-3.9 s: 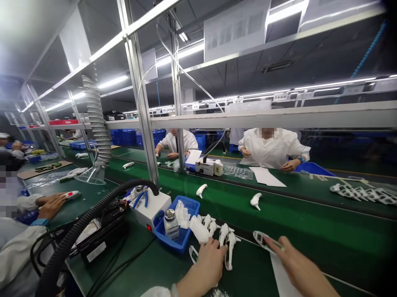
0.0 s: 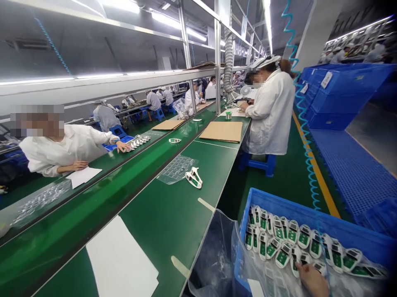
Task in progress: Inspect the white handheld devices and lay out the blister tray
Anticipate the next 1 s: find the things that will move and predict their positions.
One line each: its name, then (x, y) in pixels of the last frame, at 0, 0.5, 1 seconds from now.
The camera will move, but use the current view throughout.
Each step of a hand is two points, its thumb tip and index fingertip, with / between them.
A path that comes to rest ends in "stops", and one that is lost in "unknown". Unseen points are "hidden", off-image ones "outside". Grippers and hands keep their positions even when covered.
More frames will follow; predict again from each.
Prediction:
white device shell with green circuit board: (303, 261) outside outside

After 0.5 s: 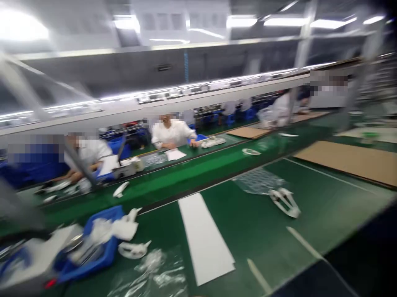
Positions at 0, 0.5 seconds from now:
white device shell with green circuit board: outside (125, 258)

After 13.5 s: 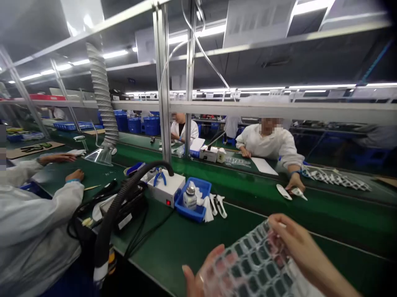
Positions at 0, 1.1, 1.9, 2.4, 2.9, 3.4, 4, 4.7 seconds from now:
clear blister tray: (251, 266) (231, 290) (226, 280) (223, 275) (221, 277) (227, 283) (225, 284) (225, 280)
left hand: (191, 258)/(221, 250) outside (206, 238)/(209, 238) (208, 232)/(206, 231) (208, 234)/(207, 236) (209, 243)/(210, 250) (203, 256)/(209, 259) (202, 258)/(208, 259)
right hand: (267, 219)/(271, 226) outside/(244, 282) (230, 249)/(218, 243) (223, 241)/(212, 236) (223, 240)/(212, 237) (224, 240)/(213, 237) (207, 239)/(204, 241) (207, 237)/(204, 240)

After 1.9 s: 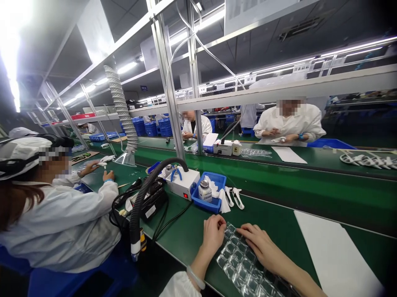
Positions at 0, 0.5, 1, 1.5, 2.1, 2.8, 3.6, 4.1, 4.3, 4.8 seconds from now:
clear blister tray: (245, 266) (241, 261) (240, 262) (245, 268) (243, 268) (243, 265) (246, 265) (247, 271) (251, 269) (255, 275)
left hand: (223, 227)/(226, 227) (224, 222)/(223, 222) (225, 224)/(224, 226) (225, 231)/(226, 237) (221, 243)/(226, 245) (219, 245)/(225, 245) (220, 244)/(226, 245) (219, 244)/(226, 244) (220, 244)/(226, 245) (219, 239)/(224, 241)
right hand: (247, 238)/(235, 232) (240, 230)/(229, 225) (240, 229)/(229, 226) (241, 229)/(231, 227) (224, 228)/(221, 230) (224, 226)/(221, 229) (235, 217)/(236, 222) (227, 228)/(233, 231) (232, 222)/(237, 228) (252, 246)/(253, 249)

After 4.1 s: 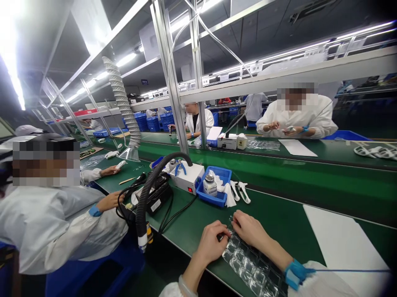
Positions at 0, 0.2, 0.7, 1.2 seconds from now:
clear blister tray: (253, 264) (257, 262) (261, 268) (260, 271)
left hand: (225, 237)/(232, 238) (225, 237)/(232, 238) (224, 232)/(229, 234) (222, 230)/(226, 230)
right hand: (233, 221)/(238, 224) (238, 216)/(243, 222) (258, 240)/(260, 243) (261, 242)/(261, 248)

